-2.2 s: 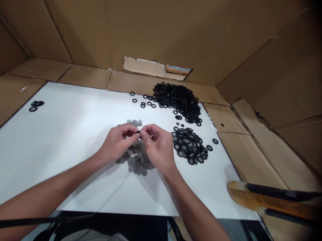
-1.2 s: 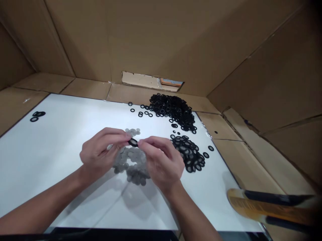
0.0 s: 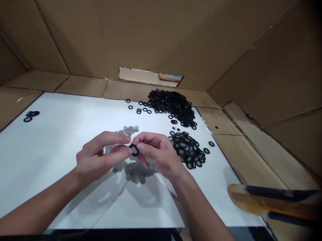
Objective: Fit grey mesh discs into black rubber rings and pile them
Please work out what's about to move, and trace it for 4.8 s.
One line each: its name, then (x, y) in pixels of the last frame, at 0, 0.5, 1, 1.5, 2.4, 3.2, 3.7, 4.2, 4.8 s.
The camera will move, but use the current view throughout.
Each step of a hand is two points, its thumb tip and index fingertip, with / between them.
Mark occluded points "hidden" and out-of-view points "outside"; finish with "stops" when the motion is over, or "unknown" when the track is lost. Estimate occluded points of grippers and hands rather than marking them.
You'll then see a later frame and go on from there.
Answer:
black rubber ring with grey mesh: (134, 150) (134, 149) (132, 135) (132, 136) (131, 134) (130, 134) (132, 135) stops
left hand: (127, 149)/(131, 155) (126, 143)/(132, 151) (134, 138)/(131, 137) (134, 135)/(134, 138) (134, 134)/(134, 136) (133, 133)/(134, 136) (136, 135)/(135, 139) stops
right hand: (135, 144)/(134, 147) (136, 148)/(137, 152) (135, 135)/(137, 140) (135, 136)/(137, 140) (134, 135)/(135, 140) (134, 135)/(135, 137) (135, 133)/(136, 137) (134, 135)/(137, 139) (135, 136)/(136, 141)

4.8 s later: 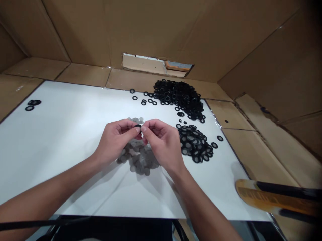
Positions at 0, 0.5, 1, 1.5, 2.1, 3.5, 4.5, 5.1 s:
left hand: (141, 128)/(141, 132) (139, 123)/(138, 127) (139, 123)/(140, 124) (140, 127)/(139, 127) (138, 124)/(137, 127) (142, 128)/(141, 130) stops
right hand: (141, 126)/(142, 132) (139, 126)/(139, 130) (144, 123)/(145, 128) (144, 124)/(147, 126) (143, 125)/(145, 129) stops

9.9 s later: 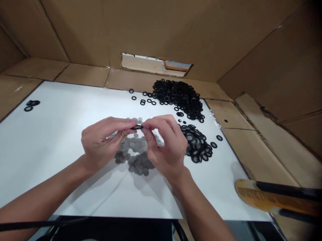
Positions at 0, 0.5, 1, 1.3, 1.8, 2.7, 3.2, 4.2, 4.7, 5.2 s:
black rubber ring with grey mesh: (138, 127) (137, 139) (138, 141) (139, 142) (141, 144) (140, 142) (141, 135) (137, 124) (135, 124) (134, 123)
left hand: (133, 128)/(137, 127) (127, 135)/(133, 138) (132, 141)/(135, 142) (132, 142)/(135, 141) (129, 145)/(135, 145) (133, 143)/(134, 142) (140, 141)/(134, 140) (136, 124)/(135, 127) stops
right hand: (148, 128)/(142, 130) (152, 133)/(145, 139) (149, 135)/(141, 136) (149, 134)/(144, 137) (147, 138)/(145, 139) (146, 138)/(144, 136) (138, 132)/(138, 136) (140, 127)/(139, 130) stops

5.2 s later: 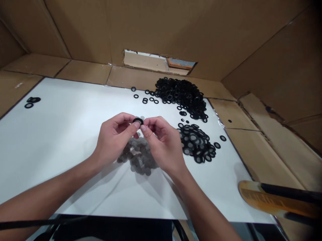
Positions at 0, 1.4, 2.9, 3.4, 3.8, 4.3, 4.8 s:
black rubber ring: hidden (172, 164) (140, 115) (118, 111) (126, 118) (137, 126) (139, 127)
grey mesh disc: hidden hidden hidden hidden (140, 139) (142, 129) (141, 129)
left hand: (141, 122)/(138, 125) (125, 111)/(127, 110) (141, 112)/(140, 116) (119, 108)/(118, 114) (128, 116)/(126, 119) (137, 127)/(137, 124) (140, 132)/(138, 129)
right hand: (142, 126)/(142, 129) (179, 166)/(179, 169) (139, 118)/(137, 108) (141, 144)/(140, 141) (140, 143)/(141, 141) (138, 130)/(143, 128) (138, 130)/(140, 126)

